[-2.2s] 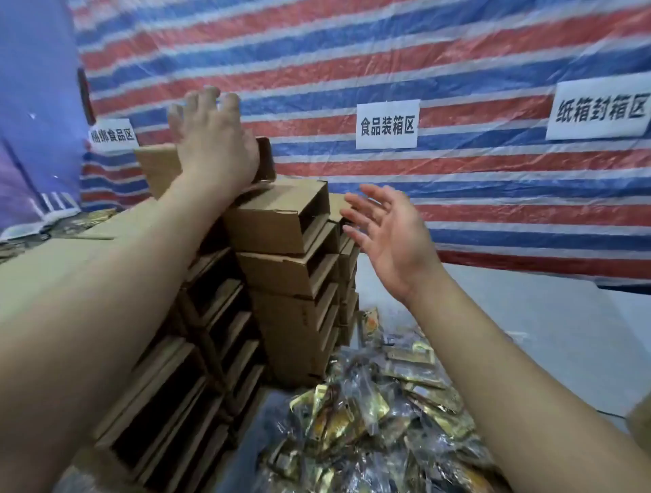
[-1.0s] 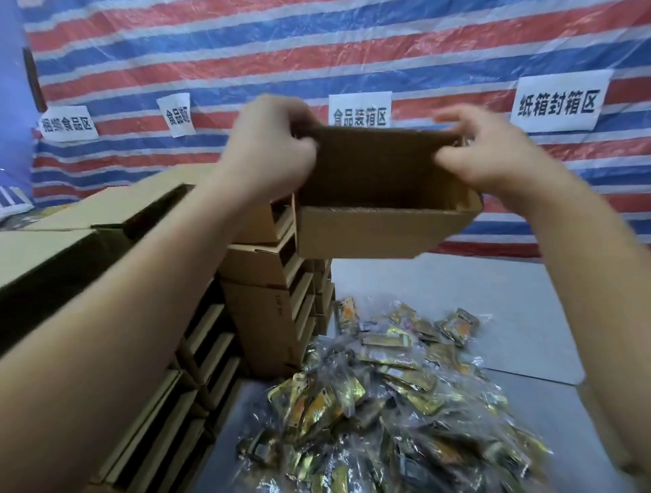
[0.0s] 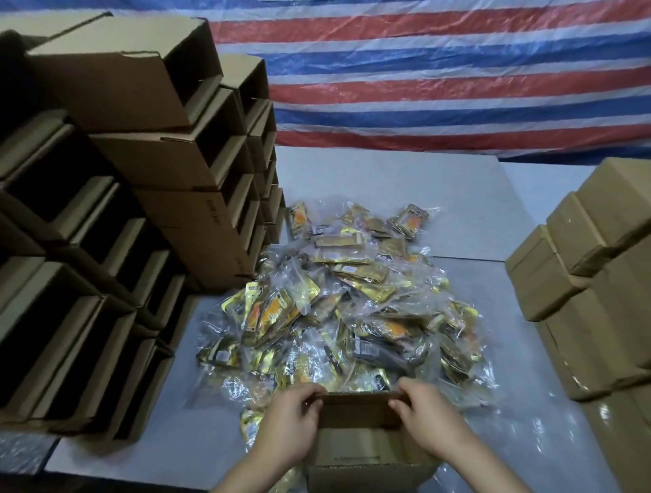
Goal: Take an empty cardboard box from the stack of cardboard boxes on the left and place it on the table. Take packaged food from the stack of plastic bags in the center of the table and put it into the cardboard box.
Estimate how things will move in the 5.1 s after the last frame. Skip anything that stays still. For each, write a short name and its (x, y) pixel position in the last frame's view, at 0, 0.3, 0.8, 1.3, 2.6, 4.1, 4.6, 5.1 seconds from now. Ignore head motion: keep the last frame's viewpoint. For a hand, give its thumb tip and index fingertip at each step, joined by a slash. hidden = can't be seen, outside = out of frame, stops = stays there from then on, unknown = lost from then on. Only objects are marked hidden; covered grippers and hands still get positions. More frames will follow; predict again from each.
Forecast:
open cardboard box: (366, 445) (348, 407) (337, 406) (340, 393) (361, 407) (362, 413) (365, 415) (369, 403)
clear bag of gold food packets: (339, 247) (339, 247) (339, 247) (354, 240) (352, 260) (341, 416) (344, 423) (350, 407)
left hand: (321, 398)/(331, 391) (305, 373)/(315, 362) (304, 347)/(304, 336) (336, 261)/(344, 242) (323, 252)/(343, 264) (327, 375)/(335, 376) (329, 372)/(334, 372) (327, 364)/(332, 372)
right hand: (388, 399)/(396, 404) (377, 374)/(381, 376) (371, 373)/(373, 375) (373, 377)/(379, 375) (365, 366)/(367, 332) (355, 423)/(334, 405) (346, 421)/(353, 412) (349, 386)/(358, 394)

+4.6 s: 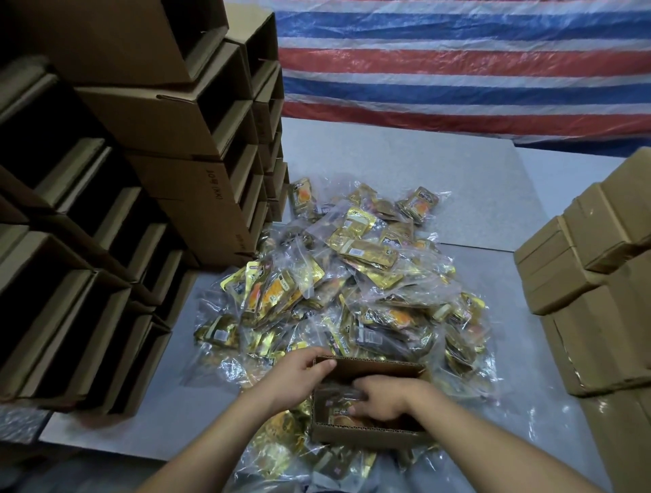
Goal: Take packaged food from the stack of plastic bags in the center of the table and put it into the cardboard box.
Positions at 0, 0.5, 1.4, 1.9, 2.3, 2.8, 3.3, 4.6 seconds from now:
open cardboard box: (368, 405) (373, 393) (367, 395) (366, 391) (370, 391) (365, 379) (367, 397) (387, 428)
clear bag of gold food packets: (344, 409) (353, 395) (363, 400) stops
clear bag of gold food packets: (364, 253) (364, 253) (380, 254) (383, 257) (393, 222) (375, 234) (382, 305) (439, 327)
left hand: (332, 359)/(337, 359) (330, 351)/(336, 360) (371, 274)/(380, 248) (361, 269)/(374, 241) (385, 215)/(374, 183) (360, 208)/(390, 223) (388, 297)/(395, 306) (350, 395)/(359, 380)
right hand: (346, 408)/(354, 398) (353, 375)/(361, 383) (403, 362)/(402, 364) (403, 358)/(401, 348) (402, 358)/(401, 351) (397, 362)/(398, 350) (407, 368)/(398, 351) (437, 323)/(403, 314)

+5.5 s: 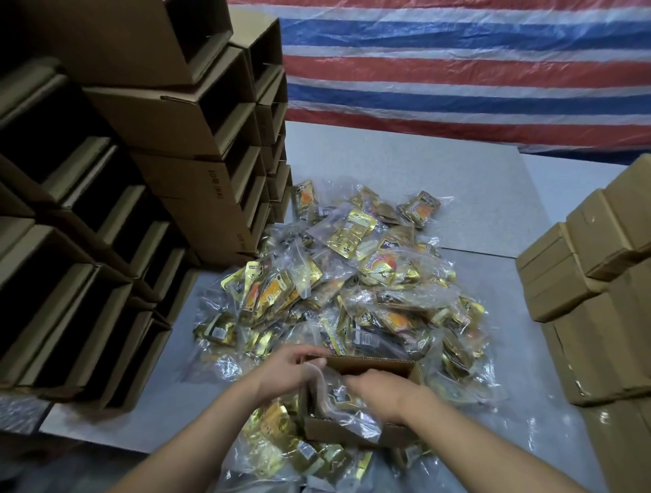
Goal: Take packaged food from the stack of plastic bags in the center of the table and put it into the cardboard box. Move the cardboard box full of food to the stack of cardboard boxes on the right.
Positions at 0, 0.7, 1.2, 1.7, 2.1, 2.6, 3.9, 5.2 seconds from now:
open cardboard box: (361, 404) (359, 405) (370, 406) (369, 403) (384, 406) (564, 320) (516, 239) (500, 230)
clear bag of gold food packets: (344, 405) (330, 396) (351, 400) (363, 402) (363, 402) (529, 326) (506, 239) hidden
left hand: (325, 362)/(334, 356) (327, 357)/(333, 354) (331, 357)/(337, 355) (329, 359)/(334, 357) (336, 356)/(341, 355) (483, 272)/(480, 272) (481, 219)/(466, 227) outside
right hand: (367, 396)/(344, 388) (320, 408)/(330, 422) (358, 382)/(365, 410) (368, 368)/(373, 387) (420, 371)/(422, 376) (581, 304)/(581, 307) (526, 237)/(542, 229) (229, 46)/(230, 17)

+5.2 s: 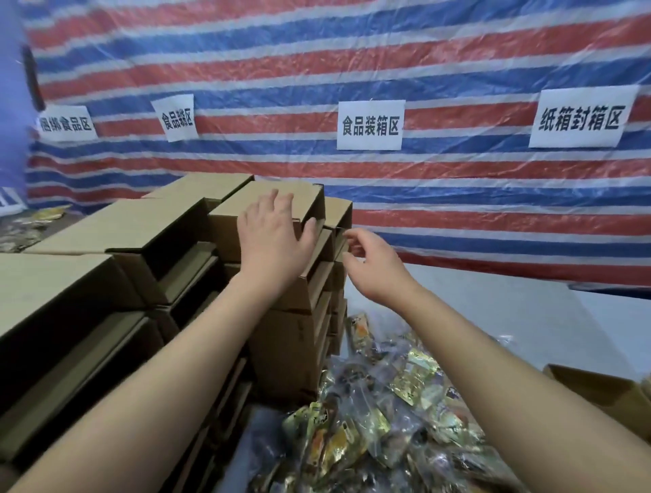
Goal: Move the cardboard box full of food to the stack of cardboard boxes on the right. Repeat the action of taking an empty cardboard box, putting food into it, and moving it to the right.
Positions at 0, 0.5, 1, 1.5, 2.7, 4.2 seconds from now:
open cardboard box: (269, 215) (270, 221) (410, 221) (453, 474) outside outside
left hand: (312, 216)/(287, 193) (296, 211)/(293, 210) (373, 191)/(400, 182) (422, 415)/(426, 409) outside outside
right hand: (342, 249)/(341, 228) (341, 214)/(348, 191) (456, 176)/(447, 168) (507, 426)/(514, 432) outside outside

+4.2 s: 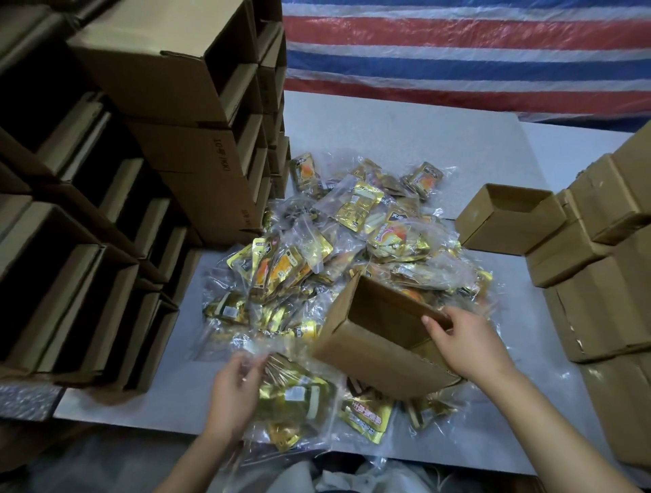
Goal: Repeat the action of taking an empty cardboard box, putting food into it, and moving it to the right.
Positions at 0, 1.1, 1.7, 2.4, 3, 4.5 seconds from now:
open cardboard box: (387, 338) (378, 406) (378, 406) (378, 415) (385, 405) (377, 368)
clear bag of gold food packets: (293, 396) (382, 336) (362, 345) (362, 387) (355, 411) (363, 370)
left hand: (266, 357)/(261, 370) (334, 306)/(334, 334) (321, 307)/(344, 313) (347, 354)/(350, 364) (351, 351)/(356, 364) (290, 245)/(247, 229)
right hand: (424, 316)/(437, 330) (440, 372)/(432, 313) (379, 371)/(367, 305) (386, 409)/(358, 361) (377, 422)/(355, 391) (370, 335)/(376, 334)

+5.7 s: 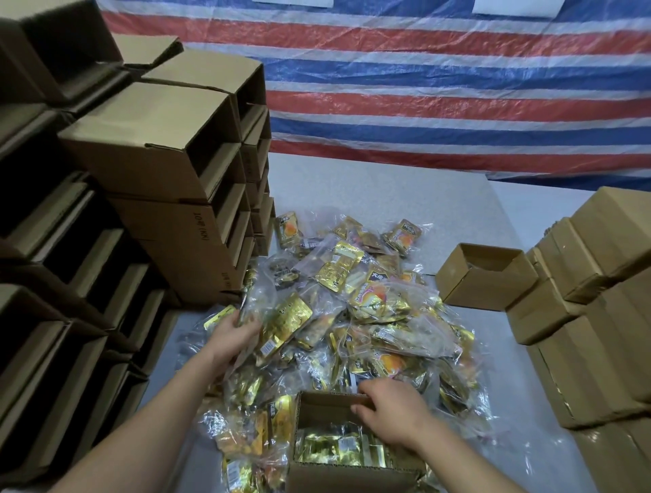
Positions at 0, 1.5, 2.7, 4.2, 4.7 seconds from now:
open cardboard box: (354, 447) (352, 466) (357, 458) (359, 449) (359, 446)
clear bag of gold food packets: (251, 320) (342, 370) (331, 442) (319, 449) (344, 442)
left hand: (262, 321)/(254, 314) (347, 358)/(355, 355) (317, 402)/(326, 412) (322, 398)/(325, 407) (315, 391)/(324, 400)
right hand: (348, 404)/(357, 403) (325, 411)/(347, 332) (352, 471)/(343, 450) (323, 436)/(330, 459) (365, 404)/(364, 402)

